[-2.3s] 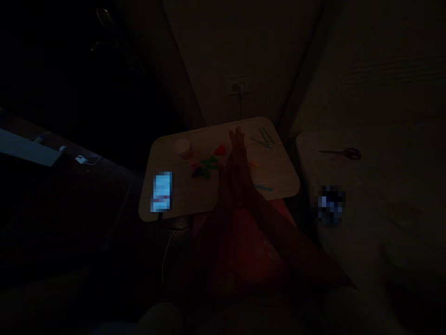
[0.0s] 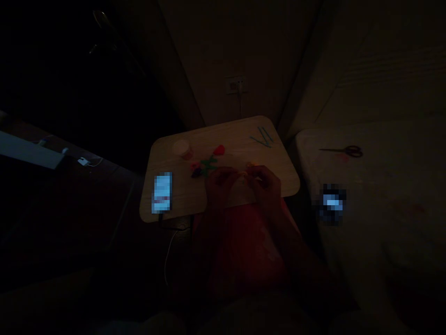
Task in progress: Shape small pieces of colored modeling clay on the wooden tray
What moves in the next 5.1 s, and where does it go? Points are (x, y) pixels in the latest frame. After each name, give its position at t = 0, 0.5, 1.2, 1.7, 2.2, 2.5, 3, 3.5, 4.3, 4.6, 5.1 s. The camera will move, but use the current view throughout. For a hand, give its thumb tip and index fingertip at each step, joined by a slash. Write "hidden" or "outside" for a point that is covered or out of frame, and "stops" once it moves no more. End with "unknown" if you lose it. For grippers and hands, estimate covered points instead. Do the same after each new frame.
left hand: (241, 173)/(235, 174) (245, 177)/(238, 175) (247, 185)/(242, 180) (242, 179)/(239, 180) (243, 178)/(242, 179) (243, 177)/(242, 177) (243, 178)/(239, 179) (242, 177)/(240, 177) (242, 177)/(238, 177) (240, 177)/(237, 178) (243, 174)/(239, 175)
right hand: (246, 176)/(248, 176) (245, 175)/(246, 173) (240, 180)/(242, 180) (237, 181)/(238, 180) (239, 179)/(240, 179) (243, 177)/(241, 177) (243, 179)/(242, 178) (246, 178)/(243, 178) (242, 178)/(242, 176) stops

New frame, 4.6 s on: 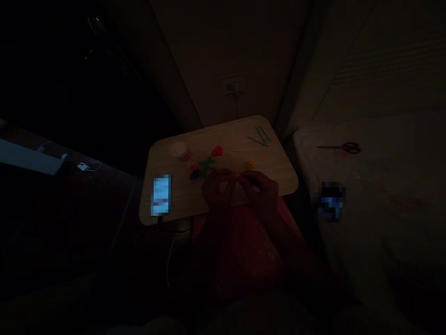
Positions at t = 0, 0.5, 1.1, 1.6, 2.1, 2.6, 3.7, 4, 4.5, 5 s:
thin orange clay strip: (238, 175) (240, 174) (268, 170) (261, 167) (260, 168) (258, 169) (254, 170) (255, 169) (258, 171) (259, 169)
left hand: (238, 177)/(235, 179) (241, 174)/(237, 175) (244, 169)/(236, 161) (250, 169)/(250, 159) (257, 172)/(251, 167) (257, 173)/(251, 169) (251, 169)/(245, 161) (249, 173)/(250, 169) (248, 175)/(254, 168) (257, 169)/(255, 169)
right hand: (239, 179)/(239, 177) (241, 177)/(241, 176) (263, 168)/(264, 168) (263, 167)/(261, 166) (263, 168)/(262, 168) (260, 171)/(260, 169) (259, 171)/(257, 170) (258, 170)/(259, 168) stops

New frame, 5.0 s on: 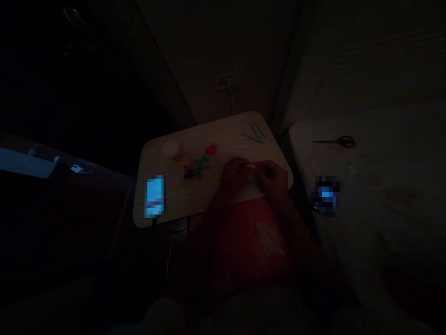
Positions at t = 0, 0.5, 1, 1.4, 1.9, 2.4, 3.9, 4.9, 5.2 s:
left hand: (252, 167)/(250, 167) (252, 168)/(251, 168) (252, 168)/(250, 168) (250, 167)/(248, 168) (250, 167)/(247, 168) (251, 169)/(249, 167) (252, 163)/(248, 159) (249, 164)/(250, 155) (231, 169)/(235, 156)
right hand: (254, 169)/(256, 167) (255, 169)/(257, 169) (255, 169)/(255, 169) (257, 167)/(256, 170) (256, 170)/(255, 170) (253, 169)/(253, 167) (265, 164)/(263, 161) (269, 159)/(265, 159) (271, 159)/(267, 159)

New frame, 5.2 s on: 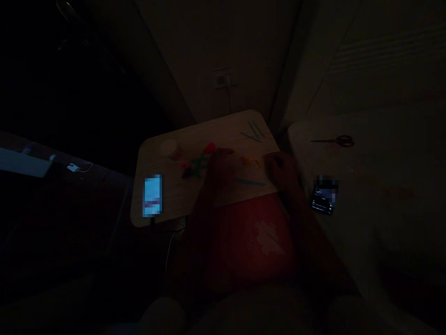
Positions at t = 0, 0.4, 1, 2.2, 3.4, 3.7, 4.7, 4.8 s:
teal plastic sculpting tool: (250, 182) (250, 182) (250, 182) (268, 171) (268, 170) (277, 157) (264, 151) (264, 151)
left hand: (230, 168)/(234, 155) (222, 173)/(226, 174) (246, 164)/(247, 152) (257, 164)/(262, 161) (259, 164)/(262, 161) (248, 165)/(257, 153) (247, 162)/(245, 146) (245, 163)/(244, 145)
right hand: (269, 159)/(266, 158) (274, 159)/(269, 159) (263, 166)/(263, 167) (272, 172)/(270, 174) (270, 176)/(272, 179) (279, 165)/(272, 156) (259, 164)/(257, 161) (260, 164)/(257, 161)

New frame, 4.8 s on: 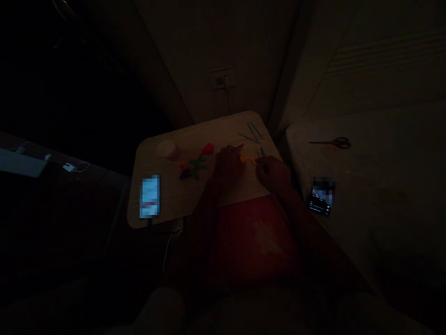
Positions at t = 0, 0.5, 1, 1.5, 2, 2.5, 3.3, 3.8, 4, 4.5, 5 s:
second thin orange clay strip: hidden (222, 174) (223, 172) (227, 177) (231, 178) (233, 176) (235, 174) (236, 174) (236, 174) (234, 173) (244, 172)
teal plastic sculpting tool: (262, 153) (247, 165) (240, 173) (232, 182) stops
left hand: (243, 164)/(243, 146) (218, 176)/(223, 169) (222, 170)/(221, 170) (230, 178)/(232, 177) (230, 178)/(229, 176) (221, 176)/(223, 177) (235, 177)/(234, 176) (235, 178)/(233, 179) (236, 178)/(234, 178) (230, 175)/(230, 171) (232, 177)/(225, 184)
right hand: (258, 166)/(255, 162) (254, 169)/(255, 164) (230, 176)/(230, 170) (233, 179)/(229, 180) (233, 178)/(231, 177) (254, 166)/(249, 169) (234, 174)/(237, 175) (235, 174)/(240, 173) (236, 174)/(239, 174) (233, 176)/(235, 176) (241, 171)/(243, 176)

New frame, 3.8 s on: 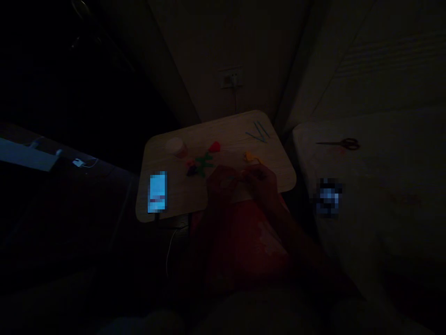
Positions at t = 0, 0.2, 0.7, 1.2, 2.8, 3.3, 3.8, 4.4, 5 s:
second thin orange clay strip: (242, 172) (242, 172) (240, 171) (250, 170) hidden hidden (248, 170) (238, 160) (242, 157)
left hand: (241, 176)/(239, 177) (242, 176)/(240, 177) (236, 173)/(236, 170) (239, 175)/(231, 182) (249, 163)/(241, 139) (255, 175)/(258, 167) (247, 166)/(245, 170) (238, 161)/(239, 159) (243, 159)/(241, 158)

